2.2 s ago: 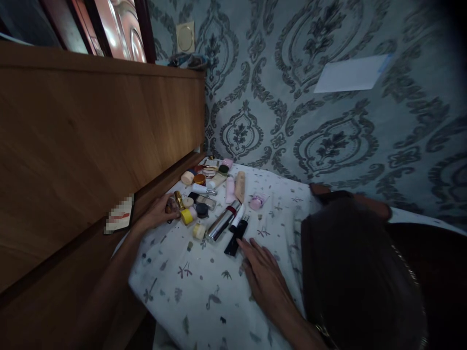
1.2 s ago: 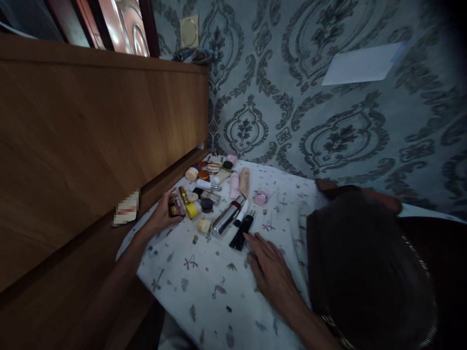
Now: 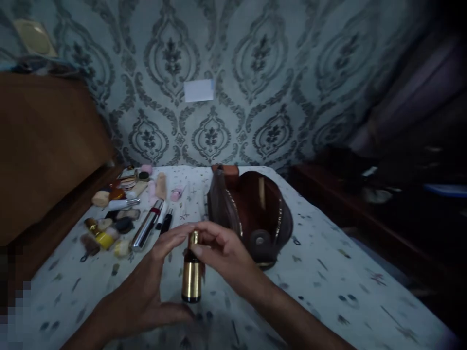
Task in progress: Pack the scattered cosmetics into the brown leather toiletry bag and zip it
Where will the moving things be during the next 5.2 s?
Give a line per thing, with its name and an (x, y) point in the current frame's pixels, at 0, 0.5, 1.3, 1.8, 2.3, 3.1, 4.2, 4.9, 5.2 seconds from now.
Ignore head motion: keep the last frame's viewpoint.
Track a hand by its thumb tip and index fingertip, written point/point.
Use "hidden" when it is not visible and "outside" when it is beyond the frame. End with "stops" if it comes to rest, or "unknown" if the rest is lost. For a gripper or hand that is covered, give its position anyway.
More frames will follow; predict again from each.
small dark bottle with gold label: (192, 272) (257, 181) hidden hidden hidden hidden hidden hidden hidden
left hand: (193, 302)/(185, 230) (213, 219)/(240, 213) (215, 220)/(244, 210) (217, 221)/(241, 212) (217, 221)/(240, 213) (209, 234)/(225, 221) (199, 255)/(217, 239) (199, 256)/(218, 244) (198, 255)/(217, 244)
right hand: (194, 243)/(188, 230) (257, 181)/(257, 176) (228, 204)/(223, 204) (241, 200)/(229, 196) (235, 210)/(228, 213) (267, 197)/(252, 189) unknown

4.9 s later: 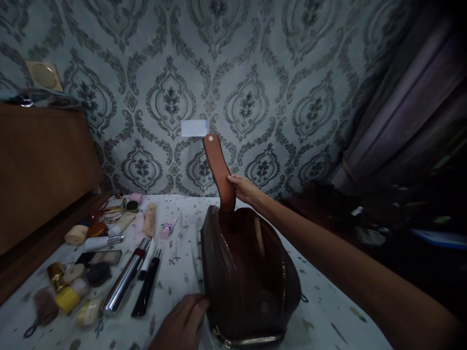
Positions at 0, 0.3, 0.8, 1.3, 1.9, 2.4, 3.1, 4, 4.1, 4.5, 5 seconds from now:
slim white tube: (147, 260) (147, 260) (147, 260) (147, 260) (147, 260) (147, 260) (148, 249) (154, 267) (160, 269) (166, 273) (153, 264)
left hand: (185, 324)/(210, 305) (184, 321)/(209, 305) (189, 329)/(211, 308) (189, 328)/(209, 308) (169, 300)/(183, 284) (118, 280)/(130, 260) (137, 272)/(144, 266) (148, 279)/(150, 268) (154, 285)/(157, 273) (154, 295)/(158, 289) (138, 282)/(143, 273)
right hand: (227, 174)/(223, 175) (230, 172)/(224, 175) (225, 173)/(223, 173) (223, 188)/(224, 185) (269, 241)/(263, 226) unknown

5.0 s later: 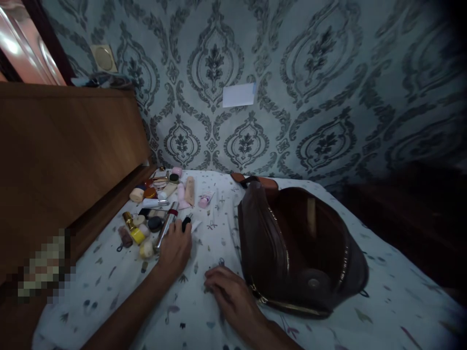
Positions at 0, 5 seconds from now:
left hand: (185, 236)/(188, 231) (168, 177)/(165, 174)

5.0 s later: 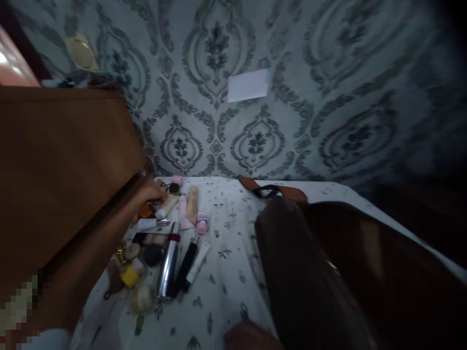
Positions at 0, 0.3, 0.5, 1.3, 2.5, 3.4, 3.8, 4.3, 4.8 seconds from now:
brown leather toiletry bag: (347, 282) (347, 282) (347, 282) (347, 282) outside outside stops
square gold glitter compact: hidden (164, 193) (186, 228) (238, 334) outside (239, 342) (217, 320) outside outside
left hand: (165, 191)/(161, 187) (169, 186)/(168, 184) (185, 220)/(186, 210) (241, 346)/(239, 301) (287, 300)/(305, 292) (241, 335)/(230, 282) (218, 343)/(204, 286) outside outside

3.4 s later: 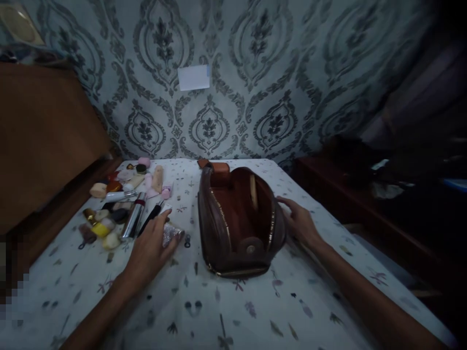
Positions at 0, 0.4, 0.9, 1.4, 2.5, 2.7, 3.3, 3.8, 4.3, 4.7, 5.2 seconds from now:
square gold glitter compact: (172, 235) (166, 237) (152, 249) (157, 249) (213, 222) (217, 217) (216, 203) (230, 177) hidden hidden hidden
left hand: (176, 236)/(173, 212) (167, 250)/(160, 222) (141, 241)/(159, 243) (160, 266)/(151, 230) (215, 245)/(212, 214) (216, 239)/(218, 207) (230, 222)/(214, 171) (220, 219)/(226, 204) (211, 217)/(221, 206) (206, 218)/(216, 205) (204, 218)/(217, 206)
right hand: (277, 205)/(273, 200) (279, 256)/(268, 242) (163, 288)/(171, 236) (164, 278)/(167, 238) (218, 225)/(218, 215) (223, 218)/(222, 209) (215, 229)/(225, 182) (234, 182)/(231, 188) (217, 197)/(224, 192) (219, 214)/(218, 203) (214, 211)/(215, 203)

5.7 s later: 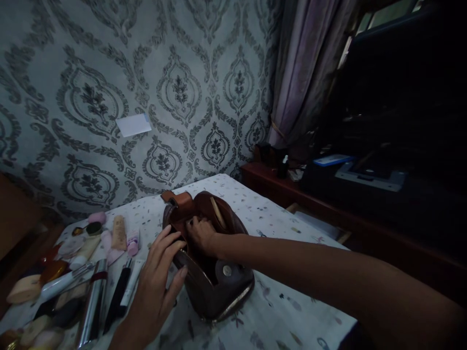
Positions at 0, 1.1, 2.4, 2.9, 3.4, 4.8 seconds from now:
left hand: (179, 264)/(187, 244) (179, 265)/(186, 245) (182, 265)/(186, 242) (146, 266)/(146, 245) (111, 265)/(105, 260) (116, 244)/(110, 239)
right hand: (190, 238)/(189, 227) (190, 240)/(188, 229) (202, 244)/(190, 241) unknown

